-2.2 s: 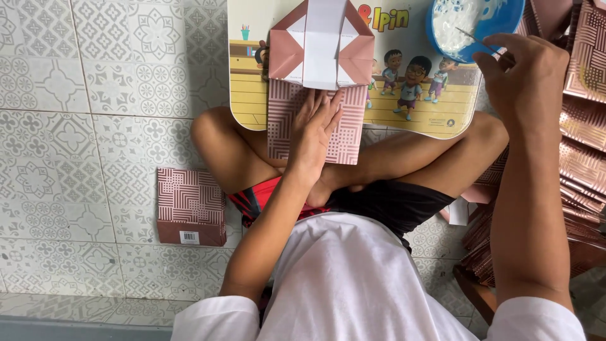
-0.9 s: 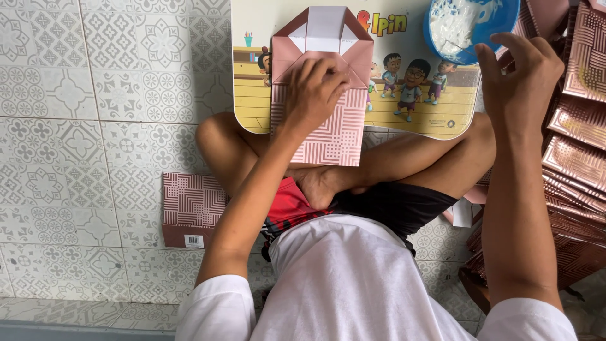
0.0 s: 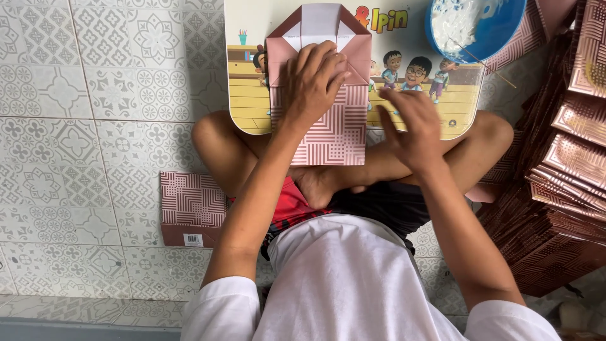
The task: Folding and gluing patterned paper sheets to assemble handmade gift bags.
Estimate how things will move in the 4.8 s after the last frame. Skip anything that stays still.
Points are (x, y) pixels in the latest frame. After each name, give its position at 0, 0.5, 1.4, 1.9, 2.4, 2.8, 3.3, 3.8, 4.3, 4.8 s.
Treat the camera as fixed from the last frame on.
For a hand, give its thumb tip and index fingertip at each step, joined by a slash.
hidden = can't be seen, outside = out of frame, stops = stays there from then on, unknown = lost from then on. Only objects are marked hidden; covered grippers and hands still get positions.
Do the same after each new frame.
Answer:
left hand: (346, 72)/(340, 60) (343, 81)/(331, 49) (337, 74)/(330, 39) (337, 77)/(340, 44) (334, 69)/(335, 39) (333, 69)/(337, 38) (337, 65)/(336, 36) (335, 64)/(335, 34) (333, 61)/(328, 30) (331, 63)/(319, 28)
right hand: (381, 105)/(382, 91) (346, 110)/(358, 70) (327, 98)/(339, 46) (350, 114)/(360, 73) (343, 110)/(357, 63) (328, 107)/(340, 50) (326, 113)/(342, 52) (341, 125)/(358, 65) (353, 118)/(367, 72) (348, 22)/(341, 10)

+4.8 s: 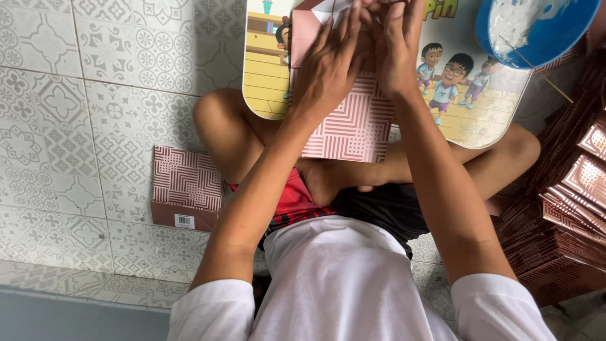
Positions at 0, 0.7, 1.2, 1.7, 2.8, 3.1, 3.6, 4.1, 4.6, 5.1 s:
left hand: (362, 52)/(357, 9) (334, 76)/(320, 30) (326, 86)/(319, 44) (315, 85)/(308, 48) (315, 82)/(309, 49) (315, 86)/(308, 49) (339, 78)/(336, 62) (358, 78)/(353, 45) (361, 73)/(363, 34) (366, 75)/(361, 35)
right hand: (399, 7)/outside (345, 27)/(337, 3) (344, 26)/outside (344, 23)/outside (339, 23)/outside (341, 24)/outside (348, 19)/outside outside (372, 58)/(376, 36) (370, 67)/(369, 34)

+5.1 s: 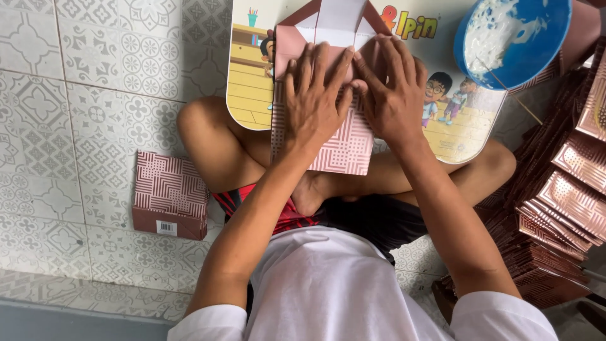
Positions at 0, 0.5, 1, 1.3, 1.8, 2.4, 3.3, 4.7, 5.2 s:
pink patterned paper bag: (329, 86) (329, 87) (323, 92) (326, 89) (324, 91) (324, 92) (315, 95) (286, 80) (286, 76)
left hand: (352, 88)/(348, 49) (354, 83)/(348, 46) (349, 87)/(346, 64) (347, 91)/(343, 66) (316, 96)/(316, 61) (317, 97)/(322, 82) (337, 90)/(338, 67) (363, 57)/(362, 49) (374, 62)/(356, 42)
right hand: (355, 82)/(355, 51) (381, 105)/(380, 87) (350, 34)/(332, 27) (339, 40)/(333, 26) (329, 62)/(322, 39) (336, 50)/(329, 33) (364, 98)/(367, 67) (331, 164)/(331, 140) (525, 90)/(526, 92)

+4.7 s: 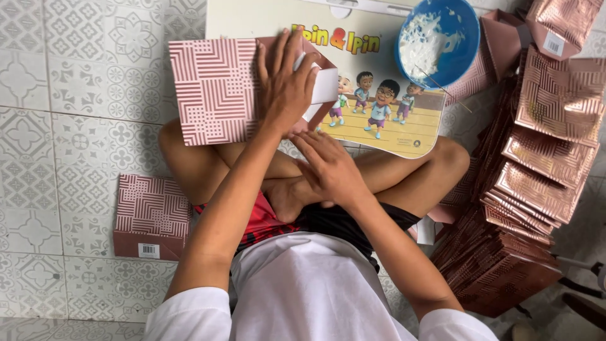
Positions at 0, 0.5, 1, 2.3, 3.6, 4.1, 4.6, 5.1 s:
thin wooden glue stick: (441, 87) (449, 85) (459, 72) (353, 132) (360, 125) (370, 107) (369, 96) (365, 88)
left hand: (317, 68)/(316, 62) (326, 70)/(310, 56) (326, 73)/(310, 55) (309, 70)/(307, 60) (296, 63)/(305, 61) (297, 62)/(305, 61) (295, 61)/(303, 60) (295, 61)/(302, 42)
right hand: (296, 160)/(293, 136) (451, 84)/(453, 86) (462, 68)/(460, 70) (361, 137)/(356, 130) (367, 129)/(361, 123) (376, 111)/(370, 108) (377, 100)/(373, 98) (372, 90)/(367, 88)

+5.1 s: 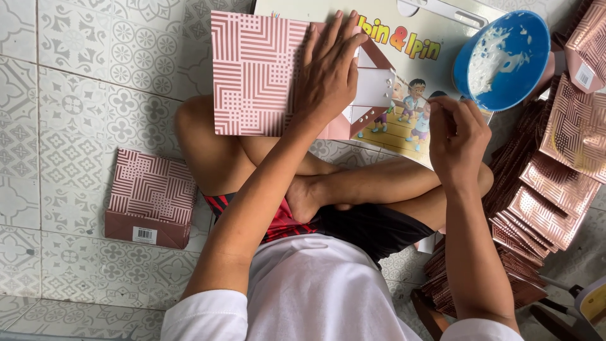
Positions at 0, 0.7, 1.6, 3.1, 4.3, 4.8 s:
thin wooden glue stick: (424, 100) (408, 73) (406, 158) (386, 156) (366, 165) (376, 153)
left hand: (351, 58)/(366, 39) (367, 72)/(365, 29) (366, 113)/(384, 70) (371, 95)/(375, 57) stops
right hand: (437, 106)/(430, 103) (415, 76)/(412, 73) (415, 160)/(413, 156) (394, 166)/(394, 161) (372, 171)/(372, 167) (383, 159)/(379, 155)

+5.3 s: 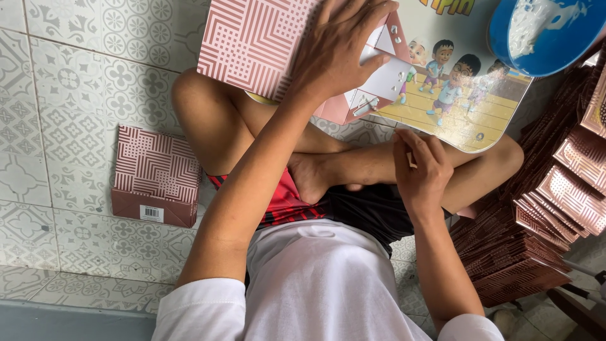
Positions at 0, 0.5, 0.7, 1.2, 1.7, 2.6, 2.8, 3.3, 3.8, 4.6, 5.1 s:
thin wooden glue stick: (391, 128) (384, 139) (392, 134) (389, 140) (406, 137) (395, 140) (388, 140) (381, 142) (391, 127) (391, 121) (382, 141)
right hand: (401, 135)/(399, 131) (392, 144)/(390, 137) (402, 141)/(400, 136) (400, 148)/(396, 142) (418, 143)/(415, 137) (406, 147)/(403, 140) (399, 149)/(395, 142) (391, 152)/(390, 145) (401, 134)/(399, 129) (403, 130)/(399, 125) (394, 147)/(390, 140)

